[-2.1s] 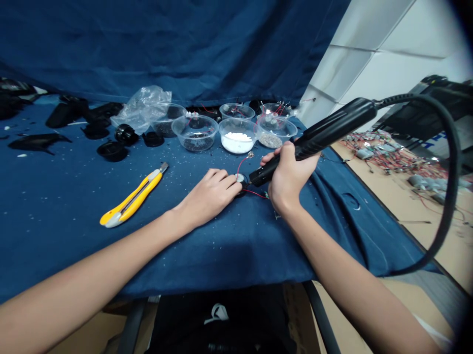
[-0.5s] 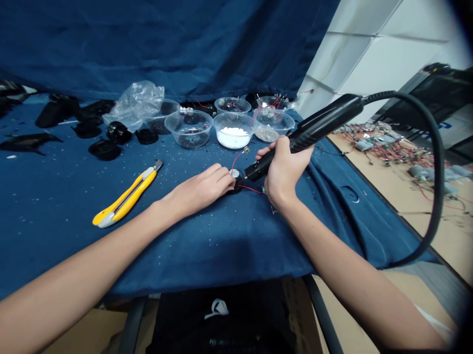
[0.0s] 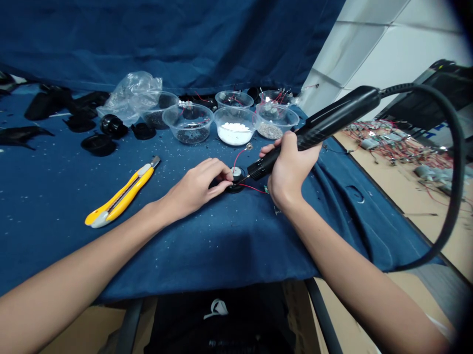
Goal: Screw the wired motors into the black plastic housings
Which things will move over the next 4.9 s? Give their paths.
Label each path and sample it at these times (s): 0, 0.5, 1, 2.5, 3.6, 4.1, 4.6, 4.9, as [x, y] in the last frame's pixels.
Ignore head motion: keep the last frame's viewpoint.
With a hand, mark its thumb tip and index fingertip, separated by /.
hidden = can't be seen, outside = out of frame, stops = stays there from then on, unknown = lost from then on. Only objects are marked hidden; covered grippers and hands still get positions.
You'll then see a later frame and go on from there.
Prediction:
black corded electric screwdriver: [312, 132] [312, 131] [312, 132] [312, 135] [314, 134] [315, 132] [323, 132] [319, 132]

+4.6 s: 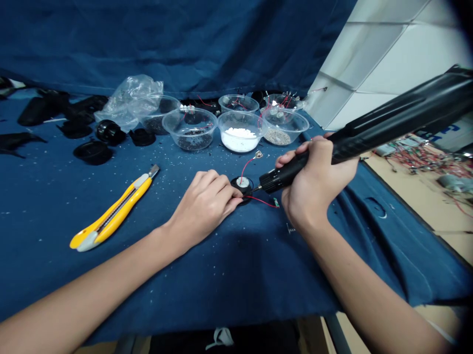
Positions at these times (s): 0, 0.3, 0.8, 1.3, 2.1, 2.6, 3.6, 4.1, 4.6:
black corded electric screwdriver: [351, 141] [346, 141] [327, 89] [308, 84] [361, 79] [304, 161] stops
oblong black plastic housing: [15, 143] [15, 143] [15, 143] [15, 143] [15, 143] [15, 143] [15, 143] [10, 150] [4, 159]
left hand: [240, 198]/[237, 197] [240, 199]/[236, 197] [240, 200]/[239, 197] [240, 205]/[239, 196] [239, 203]/[240, 196] [235, 198]/[239, 196] [207, 170]/[210, 167] [41, 98]/[32, 105] [1, 159]/[4, 142]
right hand: [318, 135]/[330, 142] [311, 138]/[327, 143] [290, 89]/[290, 107] [270, 90]/[268, 113] [345, 69]/[307, 103] [270, 164]/[272, 159] [240, 186]/[241, 146] [251, 185]/[246, 184] [245, 187]/[246, 181]

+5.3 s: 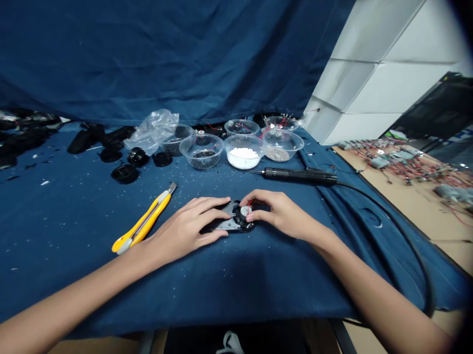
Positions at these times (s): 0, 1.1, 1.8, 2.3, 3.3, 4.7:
black corded electric screwdriver: [299, 176] [299, 176] [295, 174] [305, 170] [310, 168] [332, 153]
wired motor in round black mount: [245, 213] [244, 214] [223, 210] [224, 206] [229, 210] [228, 212]
oblong black plastic housing: [228, 219] [236, 220] [243, 222] [239, 222] [248, 209] [248, 212]
left hand: [223, 231]/[231, 218] [245, 215]/[254, 220] [232, 217]/[221, 208] [224, 225]/[233, 190] [242, 228]/[241, 197] [182, 141]/[175, 141]
right hand: [247, 216]/[242, 209] [240, 236]/[242, 212] [299, 168]/[286, 181] [301, 163]/[297, 168] [306, 161]/[306, 167] [339, 141]/[332, 149]

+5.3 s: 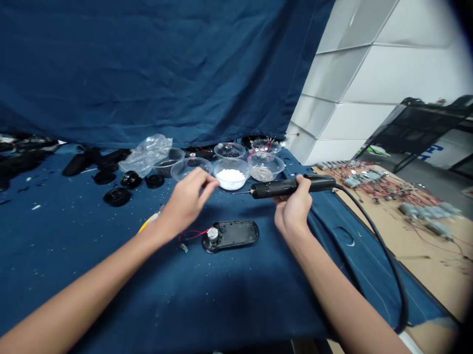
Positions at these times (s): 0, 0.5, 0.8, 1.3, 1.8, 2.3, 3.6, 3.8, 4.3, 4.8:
black corded electric screwdriver: [293, 186] [281, 191] [277, 193] [278, 195] [288, 198] [282, 198] [281, 198] [281, 198] [284, 197] [278, 200]
tiny screw: hidden [225, 200] [225, 201] [229, 206] hidden hidden [224, 227] [224, 226] [226, 223] [227, 215]
left hand: [215, 181]/[214, 184] [222, 205]/[222, 205] [221, 205]/[219, 208] [227, 211]/[228, 206] [229, 255]/[230, 222] [222, 250]/[225, 233] [228, 231]/[222, 231] [227, 230]/[221, 233] [230, 225]/[220, 226] [222, 219]/[224, 218]
right hand: [300, 175]/[296, 181] [287, 179]/[283, 186] [283, 180]/[279, 188] [283, 182]/[281, 192] [283, 191]/[285, 193] [276, 191]/[279, 193] [283, 187]/[280, 192] [284, 187]/[280, 192] [286, 185]/[282, 189] [284, 188]/[280, 196]

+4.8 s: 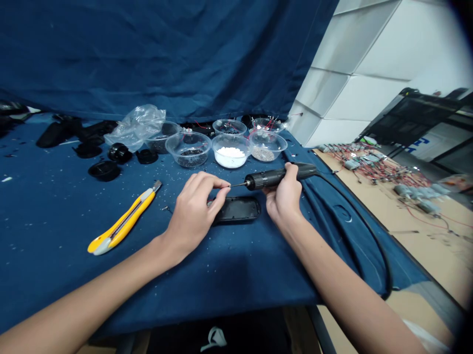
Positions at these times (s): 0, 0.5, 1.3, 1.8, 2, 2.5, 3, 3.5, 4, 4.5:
black corded electric screwdriver: [282, 175] [279, 179] [287, 176] [291, 168] [292, 153] [230, 126] [231, 125] [228, 125] [223, 125] [249, 108]
tiny screw: [231, 186] [232, 188] [228, 204] [225, 205] hidden hidden hidden hidden hidden hidden
left hand: [225, 190]/[227, 189] [225, 191]/[228, 192] [229, 224]/[228, 196] [228, 223]/[228, 196] [229, 224]/[228, 196] [229, 224]/[226, 194] [229, 225]/[227, 189] [229, 225]/[227, 187] [230, 225]/[227, 192] [225, 228]/[221, 198]
right hand: [289, 162]/[284, 171] [283, 166]/[280, 175] [291, 164]/[287, 170] [287, 162]/[288, 164] [267, 155]/[278, 151] [191, 155]/[207, 137] [196, 144]/[205, 137] [197, 146]/[204, 136] [205, 168]/[208, 138] [213, 169]/[219, 178]

